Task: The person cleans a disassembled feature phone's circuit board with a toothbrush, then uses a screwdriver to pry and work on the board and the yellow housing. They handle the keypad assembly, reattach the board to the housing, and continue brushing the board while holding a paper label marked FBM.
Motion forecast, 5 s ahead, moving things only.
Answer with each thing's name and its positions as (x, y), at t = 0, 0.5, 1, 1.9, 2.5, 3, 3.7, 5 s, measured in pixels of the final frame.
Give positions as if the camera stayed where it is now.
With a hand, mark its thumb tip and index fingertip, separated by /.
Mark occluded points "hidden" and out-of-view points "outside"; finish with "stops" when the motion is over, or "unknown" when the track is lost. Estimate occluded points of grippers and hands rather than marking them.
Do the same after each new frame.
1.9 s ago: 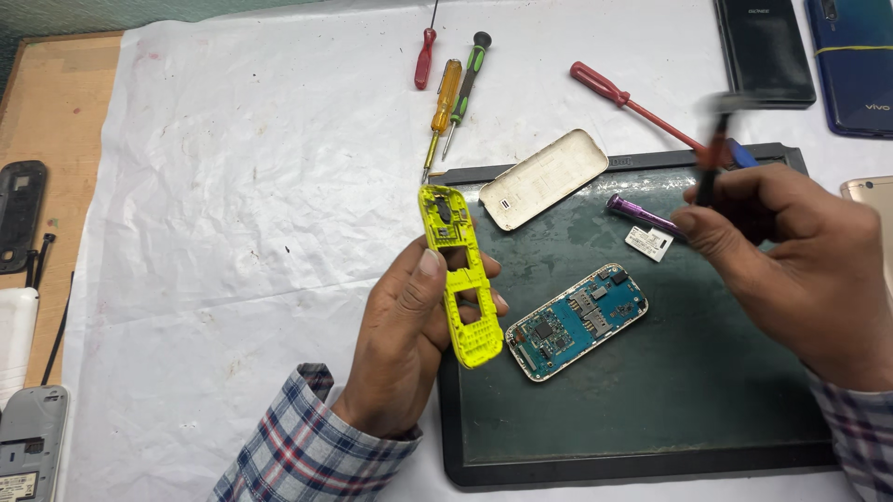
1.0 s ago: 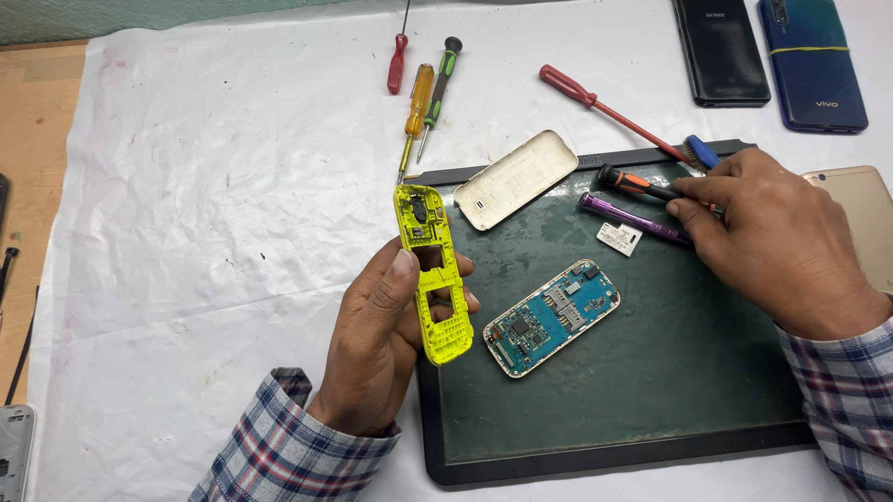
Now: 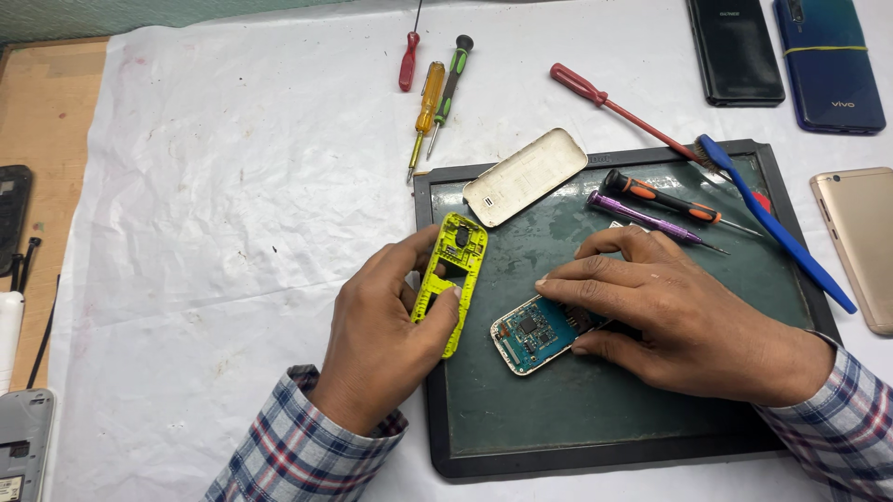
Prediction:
yellow phone housing: (449, 282) (455, 275) (464, 251) stops
orange and black screwdriver: (673, 204) (673, 204) (673, 204) (673, 204) (673, 204) (670, 188) hidden (719, 370)
blue circuit board with display: (550, 323) (547, 339) (541, 390) (566, 366) (539, 314) (516, 301) (481, 300) (478, 302)
white phone front housing with keypad: (550, 326) (544, 342) (527, 381) (548, 364) (530, 320) (513, 306) (480, 304) (475, 307)
left hand: (448, 293)/(432, 231) (476, 297)/(448, 251) (517, 331)/(552, 359) (541, 352)/(563, 327) (542, 328)/(559, 280) (528, 339)/(527, 255) (520, 338)/(512, 257) (516, 335)/(507, 267)
right hand: (584, 356)/(544, 287) (584, 364)/(548, 295) (579, 415)/(547, 361) (605, 375)/(568, 343) (693, 201)/(690, 174) (696, 194)/(701, 173) (696, 313)/(690, 275) (678, 360)/(693, 336)

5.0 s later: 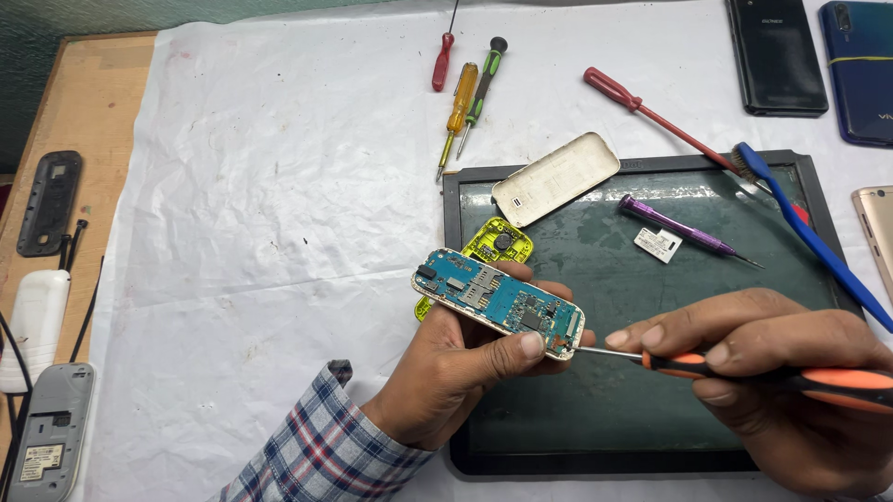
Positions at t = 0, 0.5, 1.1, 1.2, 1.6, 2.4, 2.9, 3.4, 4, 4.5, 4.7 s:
orange and black screwdriver: (760, 378) (756, 379) (760, 388) (762, 377) (753, 411) (768, 316) (749, 326) (737, 265) (713, 262) (698, 256) (723, 263)
blue circuit board with display: (500, 303) (499, 304) (499, 306) (500, 306) (499, 306) (532, 306) (537, 310) (537, 313) (544, 318) stops
white phone front housing with keypad: (497, 307) (497, 308) (497, 310) (498, 310) (495, 318) (531, 308) (536, 311) (536, 314) (543, 319) stops
left hand: (536, 337)/(528, 269) (537, 339)/(527, 271) (538, 339)/(528, 272) (539, 340)/(528, 272) (552, 352)/(529, 276) (543, 354)/(543, 308) (549, 362)/(549, 316) (549, 365)/(549, 321) (550, 366)/(552, 321) (553, 368)/(560, 314) (547, 373)/(563, 298)
right hand: (702, 371)/(720, 347) (695, 377)/(711, 352) (707, 379)/(726, 353) (707, 367)/(729, 346) (687, 403)/(717, 373) (714, 316)/(747, 282) (695, 330)/(725, 292) (696, 285)/(688, 258) (687, 280)/(674, 264) (688, 265)/(659, 264) (710, 269)/(684, 251)

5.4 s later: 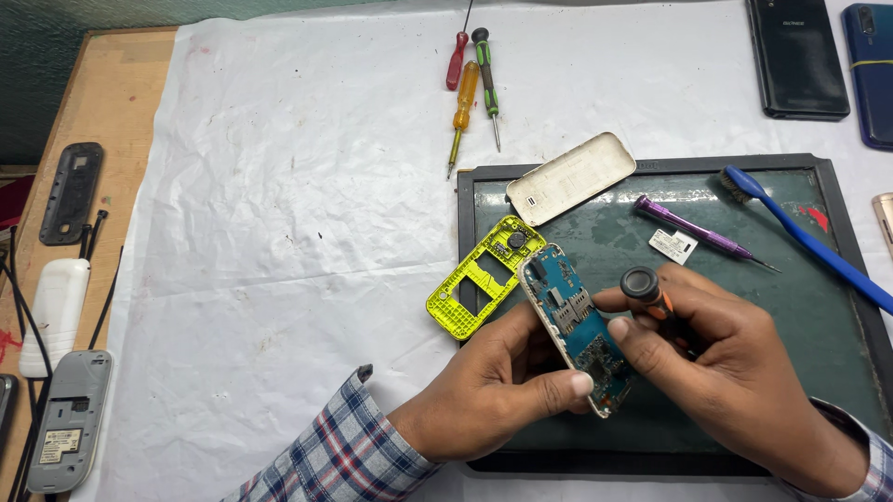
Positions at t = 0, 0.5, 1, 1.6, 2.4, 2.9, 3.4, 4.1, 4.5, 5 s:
orange and black screwdriver: (656, 304) (678, 285) (756, 242) (730, 245) (650, 397) (622, 438) (697, 381) (688, 376) (716, 423) (724, 429)
blue circuit board with display: (582, 325) (606, 336) (662, 268) (646, 260) (586, 297) (579, 313) (561, 344) stops
white phone front housing with keypad: (564, 337) (568, 339) (571, 302) (483, 229) stops
left hand: (585, 382)/(599, 314) (593, 397)/(597, 314) (559, 338)/(566, 267) (462, 243)/(464, 217) (567, 323)/(557, 293) (561, 321)/(568, 282) (523, 286)/(578, 305) (531, 298)/(578, 313) (518, 280)/(575, 311) (522, 281)/(580, 311)
right hand: (622, 335)/(605, 308) (636, 338)/(635, 317) (692, 270)/(694, 257) (677, 269)/(679, 248) (626, 337)/(637, 309) (594, 382)/(603, 341) (638, 320)/(639, 279) (629, 341)/(607, 293) (645, 393)/(619, 335) (656, 386)/(613, 330)

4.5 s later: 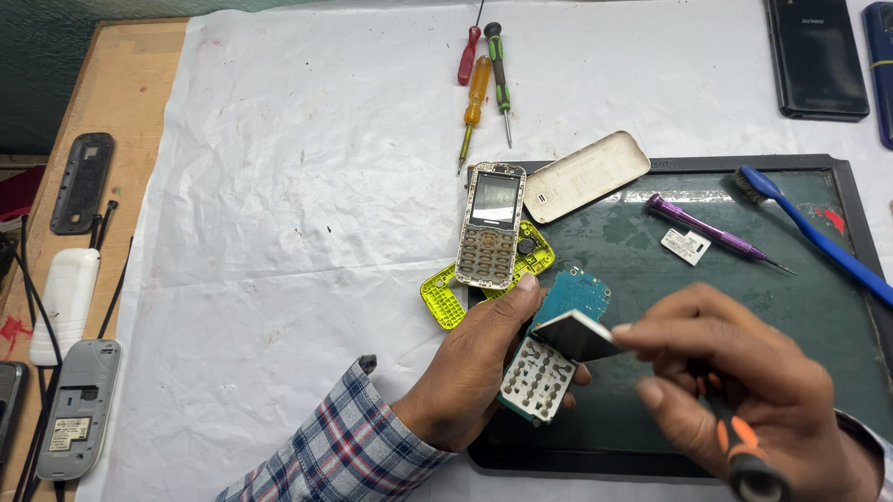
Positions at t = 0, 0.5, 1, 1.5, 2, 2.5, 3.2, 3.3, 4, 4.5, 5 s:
orange and black screwdriver: (726, 425) (733, 431) (670, 383) (666, 378) (658, 370) (654, 373) (657, 346) (668, 307) (656, 265) stops
blue circuit board with display: (557, 349) (561, 344) (568, 365) (571, 342) (561, 337) (556, 337) (565, 311) (564, 315) (586, 328) (583, 317) (586, 320)
blue toothbrush: (823, 243) (823, 243) (823, 243) (823, 243) (823, 243) (823, 243) (823, 243) (823, 243) (823, 243) (812, 185) (666, 366)
left hand: (525, 278)/(582, 310) (530, 279)/(587, 310) (561, 299)/(591, 350) (547, 261)/(566, 266) (536, 258)/(555, 270) (531, 256)/(555, 260) (548, 349)/(554, 260) (549, 352)/(554, 262) (580, 381)/(573, 265) (564, 364)/(554, 262) (572, 374)/(556, 266)
right hand: (652, 393)/(627, 335) (663, 386)/(621, 330) (622, 377)/(592, 287) (631, 372)/(621, 295) (622, 371)/(613, 294) (614, 371)/(606, 294) (639, 334)/(619, 260) (672, 305)/(649, 249) (741, 227)/(753, 195) (820, 188)/(829, 175) (705, 400)/(670, 333)

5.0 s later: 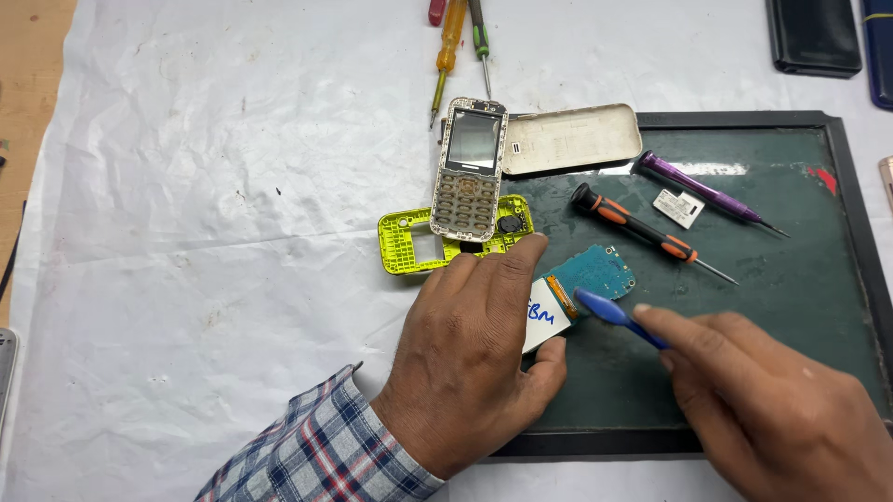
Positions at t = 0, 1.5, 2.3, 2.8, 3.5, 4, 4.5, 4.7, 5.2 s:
blue toothbrush: (656, 339) (615, 305) (600, 322) (638, 376) (644, 300) (668, 317) (619, 377) (622, 374) (680, 329)
left hand: (552, 351)/(536, 237) (554, 360)/(537, 251) (555, 357)/(533, 247) (552, 354)/(530, 248) (548, 358)/(524, 255) stops
right hand: (680, 371)/(647, 305) (642, 379)/(599, 305) (632, 401)/(594, 314) (663, 447)/(627, 369) (653, 362)/(619, 282) (677, 383)/(651, 305) (645, 448)/(609, 369) (651, 442)/(615, 364) (688, 399)/(661, 322)

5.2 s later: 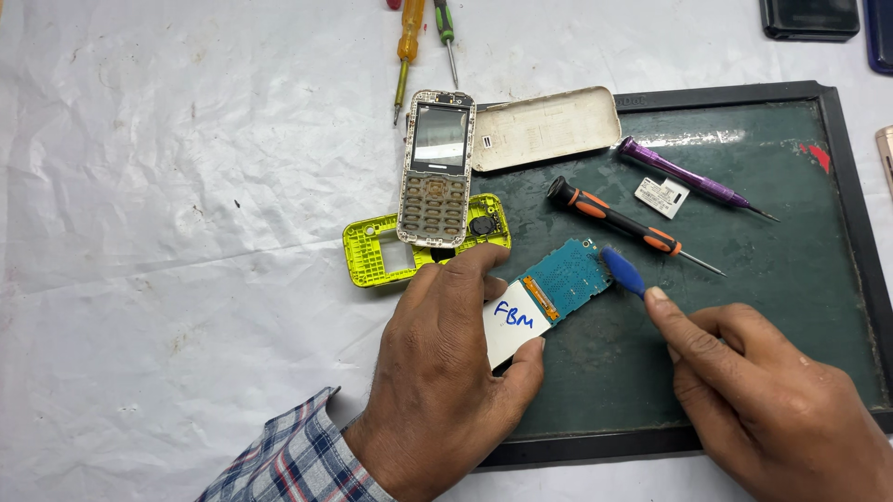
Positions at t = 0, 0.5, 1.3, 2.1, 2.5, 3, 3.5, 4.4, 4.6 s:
blue toothbrush: (670, 315) (607, 351) (594, 313) (603, 303) (604, 302) (631, 287) (654, 275) (654, 290) (637, 308)
left hand: (534, 352)/(501, 250) (535, 346)/(500, 245) (537, 344)/(502, 238) (540, 338)/(507, 236) stops
right hand: (682, 378)/(653, 303) (639, 412)/(601, 333) (620, 376)/(573, 294) (618, 357)/(583, 285) (621, 354)/(585, 286) (642, 329)/(613, 264) (654, 312)/(631, 246) (657, 334)/(630, 267) (651, 357)/(621, 288)

